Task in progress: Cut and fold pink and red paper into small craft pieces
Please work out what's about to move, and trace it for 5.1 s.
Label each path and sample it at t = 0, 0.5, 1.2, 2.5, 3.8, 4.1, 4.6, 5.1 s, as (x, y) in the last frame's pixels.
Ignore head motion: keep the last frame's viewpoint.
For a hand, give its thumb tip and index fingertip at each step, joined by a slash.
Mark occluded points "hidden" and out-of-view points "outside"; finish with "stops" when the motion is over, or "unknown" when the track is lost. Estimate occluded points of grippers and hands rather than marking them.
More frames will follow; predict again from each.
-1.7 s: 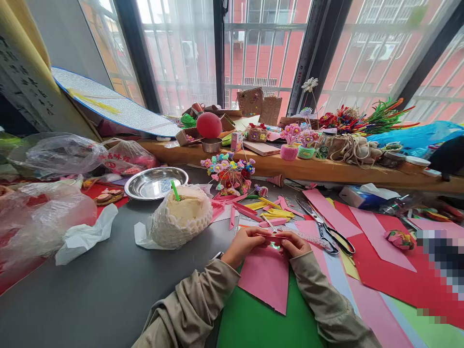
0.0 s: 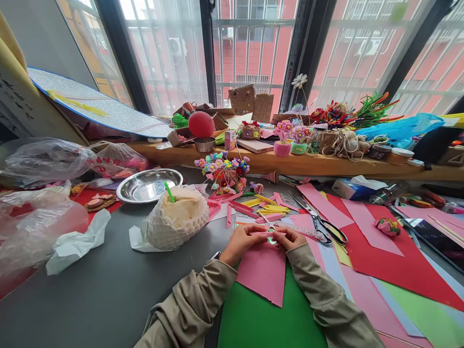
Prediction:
left hand: (268, 236)/(267, 232) (269, 238)/(270, 240) (265, 231)/(266, 232) (263, 226)/(263, 226) (265, 230)/(268, 233) (266, 232)/(268, 233) (264, 229)/(266, 228) (262, 225)/(262, 226)

